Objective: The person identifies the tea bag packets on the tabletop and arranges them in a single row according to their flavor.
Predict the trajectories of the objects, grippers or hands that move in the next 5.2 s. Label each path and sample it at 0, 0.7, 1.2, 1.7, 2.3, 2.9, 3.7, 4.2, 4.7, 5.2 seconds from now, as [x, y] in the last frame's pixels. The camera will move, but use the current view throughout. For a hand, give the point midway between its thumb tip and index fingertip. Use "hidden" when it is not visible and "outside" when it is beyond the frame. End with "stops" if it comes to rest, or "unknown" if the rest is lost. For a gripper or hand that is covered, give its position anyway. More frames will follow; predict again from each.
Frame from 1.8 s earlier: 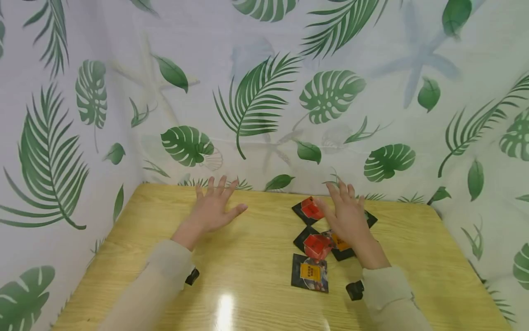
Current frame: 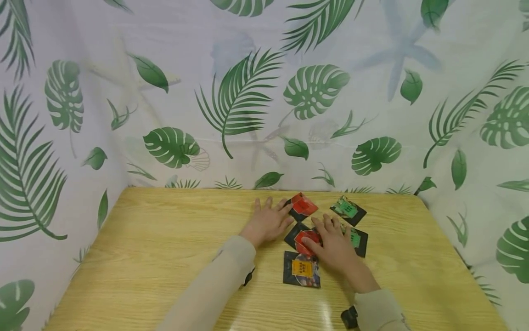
red and black tea bag packet: [301, 206] [300, 206] [293, 205] [277, 208] [245, 211] [241, 213] [215, 213] [208, 217] [191, 215] [185, 215]
left hand: [299, 207] [302, 207] [296, 207] [282, 212] [254, 214] [253, 208] [228, 207] [222, 210] [207, 206] [201, 206]
right hand: [313, 222] [317, 222] [306, 231] stops

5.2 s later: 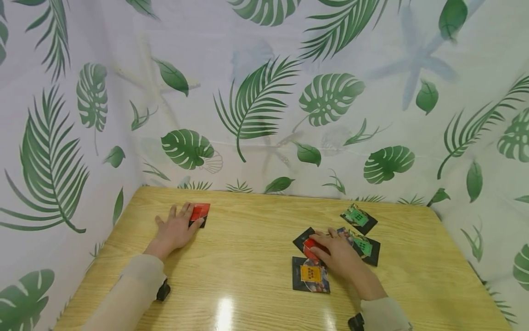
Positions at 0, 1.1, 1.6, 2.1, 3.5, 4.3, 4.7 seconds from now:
red and black tea bag packet: [311, 246] [311, 246] [308, 243] [305, 240] [285, 232] [268, 228] [262, 227]
right hand: [315, 236] [314, 235] [311, 234] [307, 232] [289, 224] [274, 220] [269, 220]

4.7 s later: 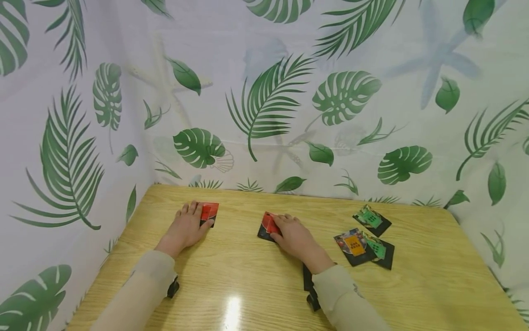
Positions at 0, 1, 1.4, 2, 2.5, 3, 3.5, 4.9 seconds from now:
red and black tea bag packet: [272, 227] [250, 220] [243, 218] [234, 217] stops
right hand: [279, 220] [258, 213] [252, 212] [244, 210] unknown

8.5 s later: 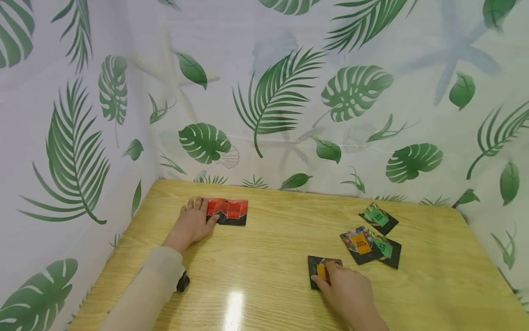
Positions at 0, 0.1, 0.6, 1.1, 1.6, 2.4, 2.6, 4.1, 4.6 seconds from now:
orange and black tea bag packet: [326, 273] [324, 273] [316, 264] [306, 249] [292, 237] [278, 223] [276, 220] [259, 215] [259, 215]
right hand: [322, 263] [321, 263] [314, 255] [312, 244] [300, 232] [287, 218] [285, 216] [269, 209] [269, 209]

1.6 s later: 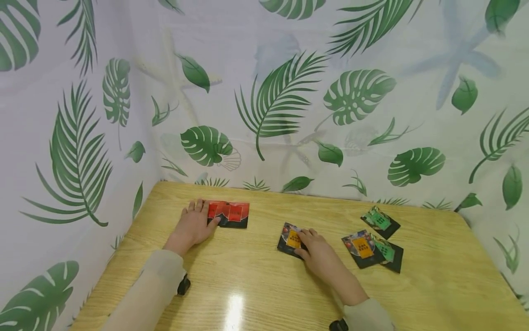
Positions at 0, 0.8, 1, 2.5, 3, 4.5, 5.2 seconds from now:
orange and black tea bag packet: [293, 240] [280, 226] [277, 223] [260, 217] stops
right hand: [302, 235] [289, 221] [287, 219] [271, 212] [271, 211] [321, 224] [346, 235]

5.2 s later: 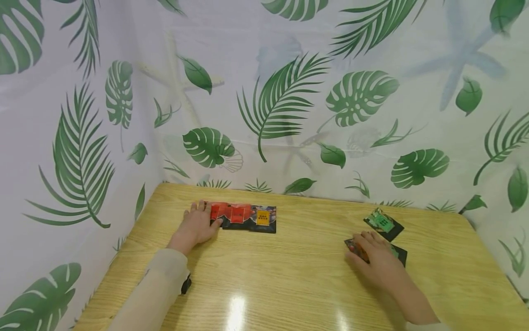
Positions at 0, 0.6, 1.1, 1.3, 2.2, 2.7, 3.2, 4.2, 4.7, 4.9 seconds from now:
orange and black tea bag packet: [366, 251] [365, 251] [362, 250] [355, 248] [341, 240] [328, 234] [318, 230] [300, 222] [294, 221] [292, 220]
right hand: [349, 237] [363, 243] [358, 244] [353, 242] [339, 231] [330, 226] [321, 221] [304, 215] [299, 214] [297, 213]

